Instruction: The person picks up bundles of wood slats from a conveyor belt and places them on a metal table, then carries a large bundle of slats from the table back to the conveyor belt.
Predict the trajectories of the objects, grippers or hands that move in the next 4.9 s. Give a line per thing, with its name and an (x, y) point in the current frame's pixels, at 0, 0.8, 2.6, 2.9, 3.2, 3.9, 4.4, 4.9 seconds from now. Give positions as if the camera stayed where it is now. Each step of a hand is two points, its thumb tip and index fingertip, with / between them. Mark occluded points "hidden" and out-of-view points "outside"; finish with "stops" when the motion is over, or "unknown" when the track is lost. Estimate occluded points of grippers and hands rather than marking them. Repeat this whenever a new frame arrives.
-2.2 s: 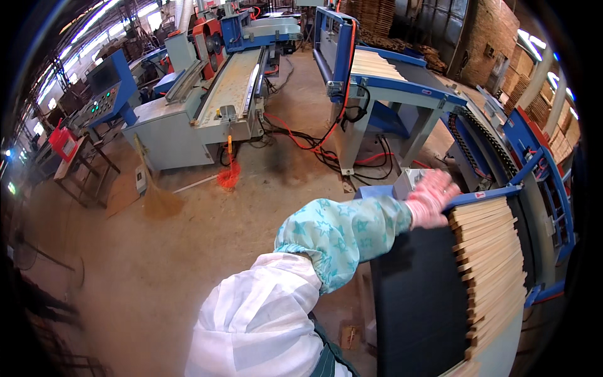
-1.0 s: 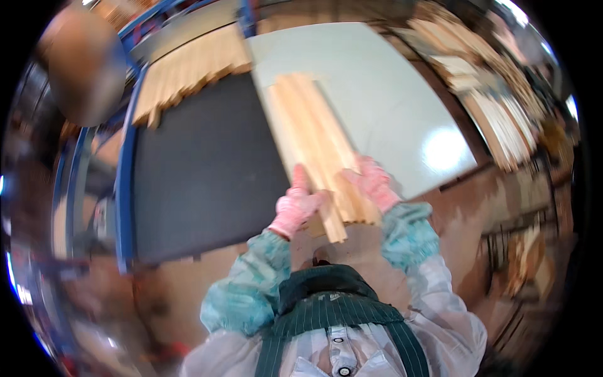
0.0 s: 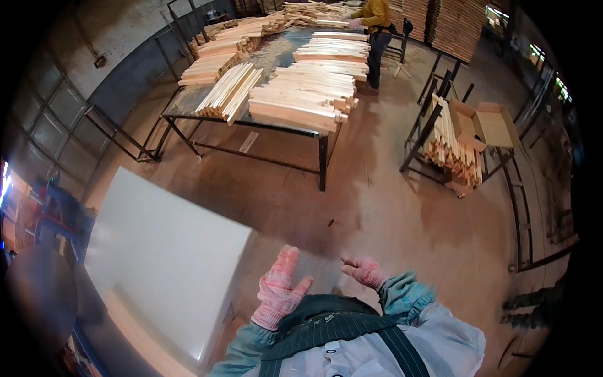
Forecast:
handful of wood slats: hidden hidden (312, 33) (254, 76) (237, 95) stops
single wood slat: hidden hidden hidden hidden hidden (338, 46) (335, 55) (310, 51)
left hand: (308, 281)/(294, 251) (336, 126)/(323, 113) (293, 115)/(286, 130) (295, 113)/(288, 127) (298, 112)/(288, 123) (328, 77)/(314, 77) (333, 84)/(321, 88) (335, 84)/(321, 92)
right hand: (341, 270)/(342, 259) (391, 167)/(394, 168) (320, 53)/(314, 47) (274, 68)/(259, 61) (251, 87)/(237, 83) (361, 55)/(363, 56) (366, 57)/(368, 60) (339, 51)/(339, 49)

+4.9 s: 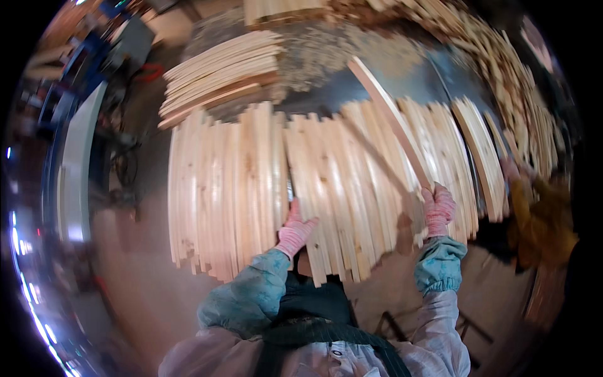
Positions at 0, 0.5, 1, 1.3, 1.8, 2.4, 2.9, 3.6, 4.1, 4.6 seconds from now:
single wood slat: (396, 124) (213, 101) (221, 95) (221, 95) (221, 95) (221, 95) (221, 95) (221, 95) hidden hidden
large bundle of knotty pale slats: (372, 184) (372, 184) (372, 184) (372, 184) (372, 184) (372, 184) (373, 206) (386, 199) (386, 195) (406, 192)
left hand: (316, 219)/(292, 199) (330, 228)/(318, 211) (325, 229)/(317, 211) (323, 227)/(300, 206) (311, 213)/(286, 197) (319, 257)/(297, 235) (321, 255)/(296, 235) (322, 251)/(297, 231) (393, 284)/(394, 284) (426, 267)/(414, 263)
right hand: (422, 190)/(432, 186) (256, 93)/(255, 81) (252, 94)/(249, 72) (404, 196)/(424, 190) (417, 232)/(408, 234) (426, 263)/(417, 262) (420, 253)/(427, 255) (440, 254)/(446, 253) (468, 212)/(470, 207) (472, 218)/(469, 215)

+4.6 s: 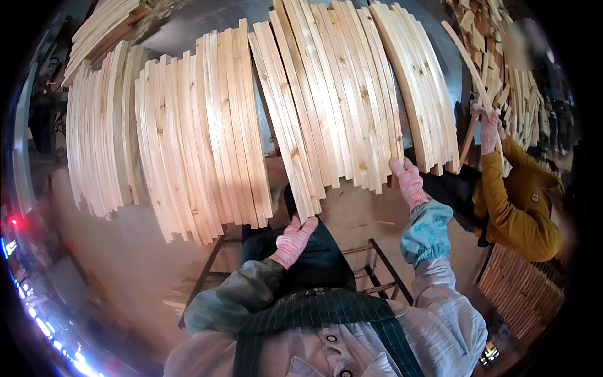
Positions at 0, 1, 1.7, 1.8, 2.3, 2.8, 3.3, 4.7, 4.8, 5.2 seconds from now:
large bundle of knotty pale slats: (292, 113) (313, 122) (202, 135) (205, 134) (221, 146) (179, 115) (89, 129) (76, 122) stops
left hand: (307, 214)/(300, 206) (308, 187)/(270, 147) (158, 180)/(154, 171) (163, 184)/(163, 179) (181, 187)/(189, 185) (127, 163)/(145, 150) (89, 187)/(94, 183) (50, 221)/(51, 212) (44, 215)/(43, 206) (25, 184)/(23, 181)
right hand: (392, 160)/(391, 156) (395, 168)/(395, 160) (277, 151)/(293, 139) (283, 149)/(292, 150) (303, 146)/(293, 153) (294, 84)/(277, 94) (116, 48)/(120, 49) (47, 108)/(51, 97) (40, 101)/(44, 90) (34, 111)/(37, 104)

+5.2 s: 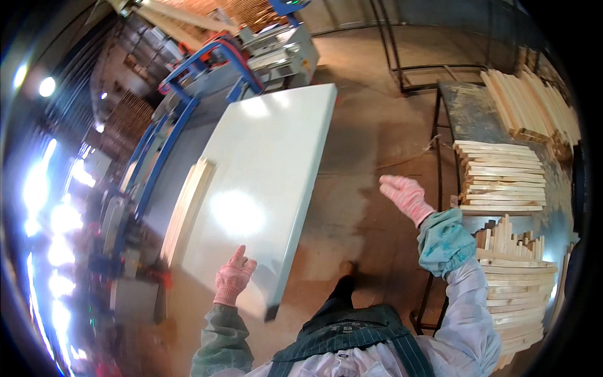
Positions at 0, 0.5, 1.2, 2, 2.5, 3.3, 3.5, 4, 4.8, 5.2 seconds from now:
large bundle of smooth tan slats: (516, 104) (516, 104) (516, 104) (516, 104) (516, 104) (510, 102) (510, 108) (495, 93) (450, 71) (385, 30)
left hand: (256, 261)/(245, 246) (330, 138)/(326, 118) (373, 81)/(371, 78) (450, 48)/(454, 51) (513, 92)/(514, 100) (514, 95)/(517, 101) (523, 112)/(525, 119) (503, 94)/(506, 101) (464, 91)/(466, 103) (400, 61)/(395, 70)
right hand: (387, 188)/(387, 178) (456, 183)/(459, 183) (423, 67)/(425, 69) (475, 94)/(474, 94) (489, 102)/(489, 111) (483, 106)/(481, 116) (487, 109)/(484, 120) (470, 80)/(468, 91) (413, 55)/(411, 64) (351, 36)/(350, 45)

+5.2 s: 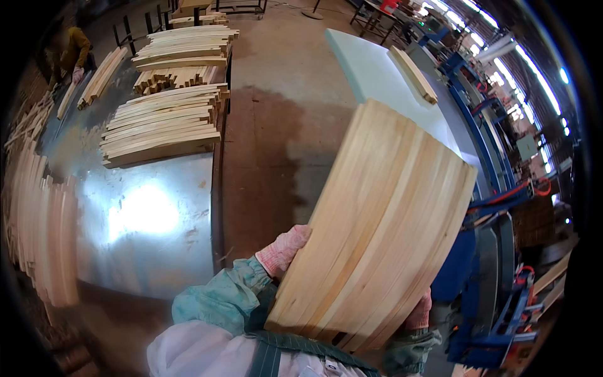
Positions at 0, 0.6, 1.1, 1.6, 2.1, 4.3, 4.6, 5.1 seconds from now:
large bundle of smooth tan slats: (377, 231) (345, 57) (311, 5) outside (334, 4) (440, 99) (440, 98) (444, 95)
left hand: (316, 254)/(320, 237) (283, 61)/(298, 72) unknown
right hand: (419, 284)/(411, 275) (391, 93)/(383, 97) (350, 25)/(348, 28) (333, 1)/(333, 6) (350, 15)/(349, 18) (425, 88)/(424, 97) (426, 92)/(426, 98) (441, 85)/(439, 99)

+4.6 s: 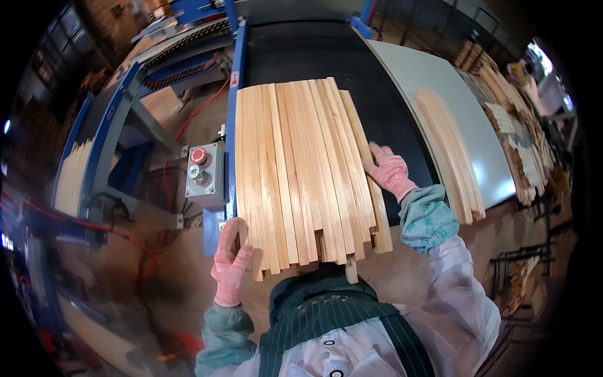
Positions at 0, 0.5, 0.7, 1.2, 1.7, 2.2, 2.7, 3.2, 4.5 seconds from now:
large bundle of smooth tan slats: (303, 174) (291, 168) (287, 174) (332, 170) (352, 166) (315, 170) (319, 168) (313, 26) (313, 26)
left hand: (249, 248)/(233, 221) (237, 237)/(232, 211) (263, 242)/(255, 216) (410, 225)/(368, 190) (429, 198)/(394, 177) (386, 166)/(372, 141) (379, 165)/(361, 145) (214, 172)/(186, 157) (405, 236)/(408, 217)
right hand: (365, 161)/(371, 147) (342, 160)/(344, 142) (350, 169)/(347, 141) (434, 164)/(421, 153) (450, 157)/(436, 147) (423, 161)/(429, 141) (428, 151)/(434, 145) (459, 167)/(466, 155) (456, 198)/(464, 178)

